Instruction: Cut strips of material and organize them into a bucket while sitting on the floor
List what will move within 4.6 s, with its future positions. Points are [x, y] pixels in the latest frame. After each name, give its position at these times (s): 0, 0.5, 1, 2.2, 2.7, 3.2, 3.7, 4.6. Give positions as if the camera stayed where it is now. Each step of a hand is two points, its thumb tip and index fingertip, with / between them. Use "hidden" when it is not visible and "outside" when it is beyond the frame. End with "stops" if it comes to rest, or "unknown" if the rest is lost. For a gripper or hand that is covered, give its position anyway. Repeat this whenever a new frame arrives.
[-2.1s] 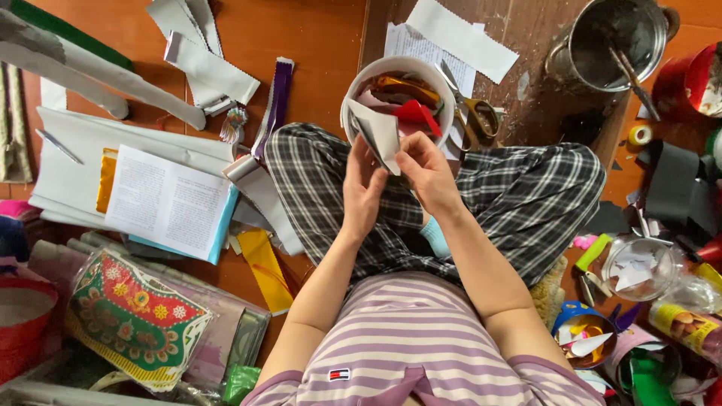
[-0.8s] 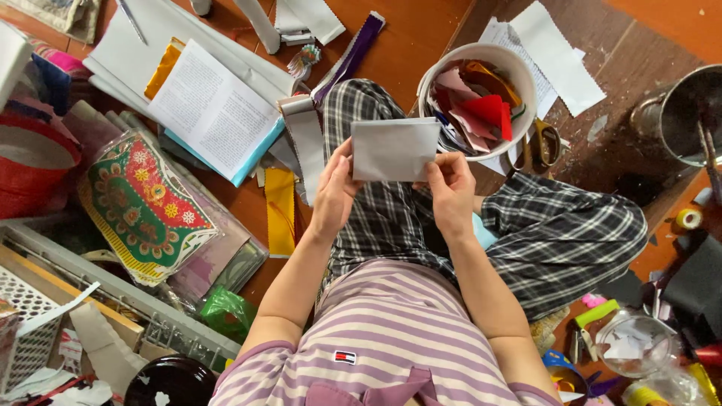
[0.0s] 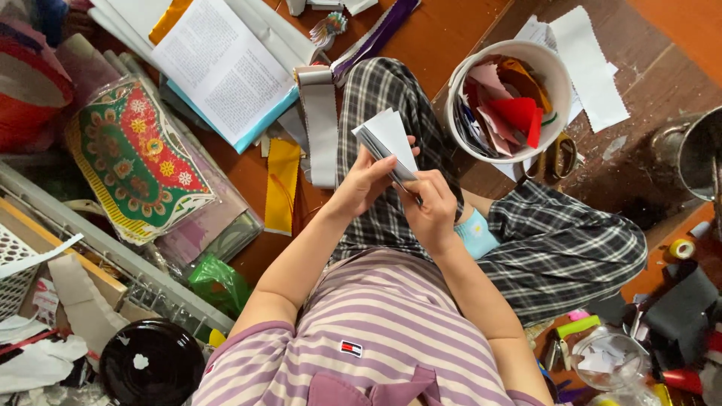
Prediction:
red fabric piece: [519, 116] [519, 116] [519, 116] [519, 116] [550, 103] [553, 95] [552, 94] [560, 98]
left hand: [394, 160]/[387, 127] [383, 152]/[384, 120] [368, 147]/[372, 131] [389, 124]/[398, 107] [457, 140]/[469, 132] [455, 137]/[468, 130] [457, 136]/[470, 129] [459, 135]/[474, 130]
right hand: [397, 180]/[404, 186] [394, 181]/[405, 191] [432, 176]/[426, 176] [499, 144]/[494, 140] [540, 125]/[534, 109] [558, 107]/[558, 104] [553, 112]/[540, 119] [517, 104]/[511, 109]

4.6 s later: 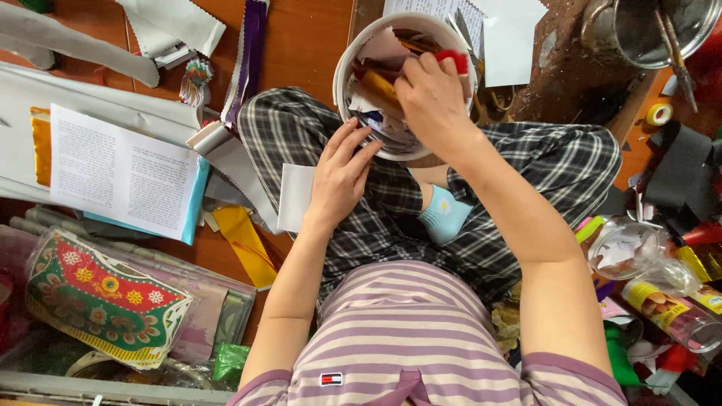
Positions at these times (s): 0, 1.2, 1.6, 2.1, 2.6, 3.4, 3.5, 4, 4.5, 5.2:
triangular cream fabric piece: hidden [395, 127] [394, 79] [398, 108] [472, 69] hidden hidden hidden hidden hidden
red fabric piece: [452, 60] [457, 55] [457, 55] [457, 55] [457, 55] [386, 93] [386, 97] [447, 107] [448, 64] [448, 64]
yellow fabric piece: hidden hidden hidden hidden [357, 71] [357, 71] [357, 71] [357, 71] [397, 53] [392, 43]
left hand: [367, 154]/[379, 144] [371, 154]/[379, 145] [367, 160]/[374, 149] [359, 145]/[348, 111] [342, 110]/[340, 82] [336, 128]/[346, 124] [343, 127]/[353, 118] [356, 121]/[371, 116] [349, 132]/[347, 142] [355, 126]/[351, 137]
right hand: [412, 84]/[409, 91] [372, 115]/[377, 94] [404, 67]/[395, 64] [430, 94]/[417, 87] [464, 90]/[463, 69] [412, 86]/[411, 83] [412, 87]/[412, 77] [404, 119]/[388, 118] [413, 104]/[408, 103] [402, 78]/[408, 90]

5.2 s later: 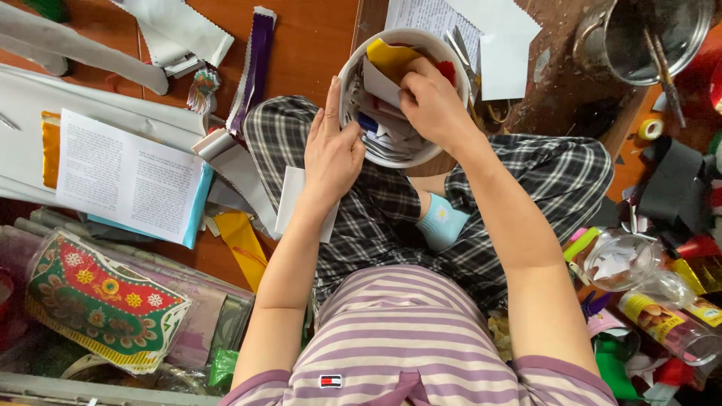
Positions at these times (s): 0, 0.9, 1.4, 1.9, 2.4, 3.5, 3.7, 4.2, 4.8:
small folded white piece: [380, 85] [380, 97] [384, 93] [388, 89] [387, 88] [397, 107] [399, 105] [391, 107] [349, 150]
yellow fabric piece: [391, 58] [381, 73] [397, 68] [397, 68] [397, 68] [397, 68] [397, 68] hidden hidden
left hand: [356, 135]/[352, 146] [355, 139]/[354, 148] [355, 146]/[352, 156] [357, 145]/[355, 152] [357, 144]/[355, 153] [355, 139]/[361, 138] [359, 139]/[363, 133] [345, 146]/[341, 141] [350, 189]/[354, 178]
right hand: [402, 90]/[407, 102] [417, 102]/[388, 68] [386, 136]/[405, 110] [424, 108]/[416, 115] [414, 107]/[414, 106] [430, 101]/[433, 59] [443, 96]/[441, 74] [436, 127]/[438, 129] [359, 223]/[373, 212]

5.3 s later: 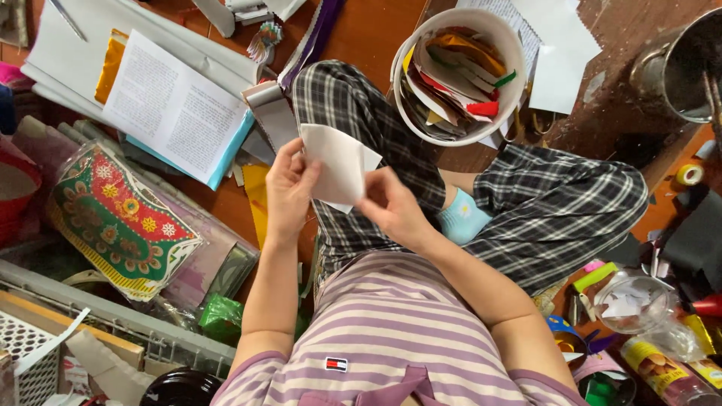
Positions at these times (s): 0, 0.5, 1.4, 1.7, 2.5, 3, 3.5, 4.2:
small folded white piece: [334, 165] [346, 172] [318, 164] stops
large folded cream sheet: hidden hidden hidden hidden [505, 78] [467, 76] [447, 63] [446, 67]
left hand: [319, 162]/[305, 137] [337, 141]/[334, 118] [387, 118]/[412, 107] [384, 123]/[411, 109] [382, 146]/[390, 132] [391, 147]/[399, 134] [397, 132]/[407, 119] [404, 90]/[401, 105]
right hand: [359, 201]/[362, 184] [436, 116]/[425, 107] [413, 111]/[422, 100] [420, 93]/[427, 92] [580, 107]/[575, 102] [480, 77]/[471, 81] [445, 65]/[445, 76] [480, 60]/[470, 78]

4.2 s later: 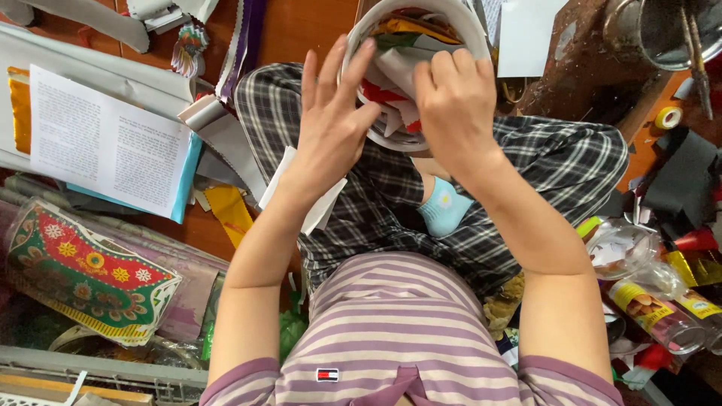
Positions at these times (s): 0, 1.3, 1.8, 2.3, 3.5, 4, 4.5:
large folded cream sheet: [404, 68] [425, 41] [439, 20] stops
left hand: [361, 105]/[361, 125] [386, 49]/[383, 57] [378, 74]/[386, 42] [364, 86]/[377, 92] [381, 89]/[386, 100] [381, 81]/[384, 95] [374, 77]/[399, 46]
right hand: [440, 64]/[432, 86] [402, 126]/[402, 88] [432, 87]/[428, 83] [421, 72]/[428, 74] [431, 81]/[423, 84] [408, 107]/[408, 114] [444, 82]/[432, 77]

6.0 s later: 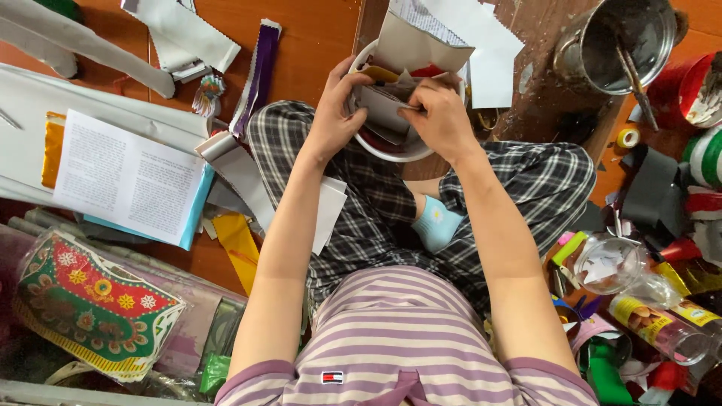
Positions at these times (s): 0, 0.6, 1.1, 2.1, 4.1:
left hand: [358, 113]/[372, 83] [365, 105]/[369, 94] stops
right hand: [400, 111]/[419, 114] [399, 114]/[401, 125] [403, 133]/[405, 148] [416, 109]/[413, 103] [425, 111]/[419, 105]

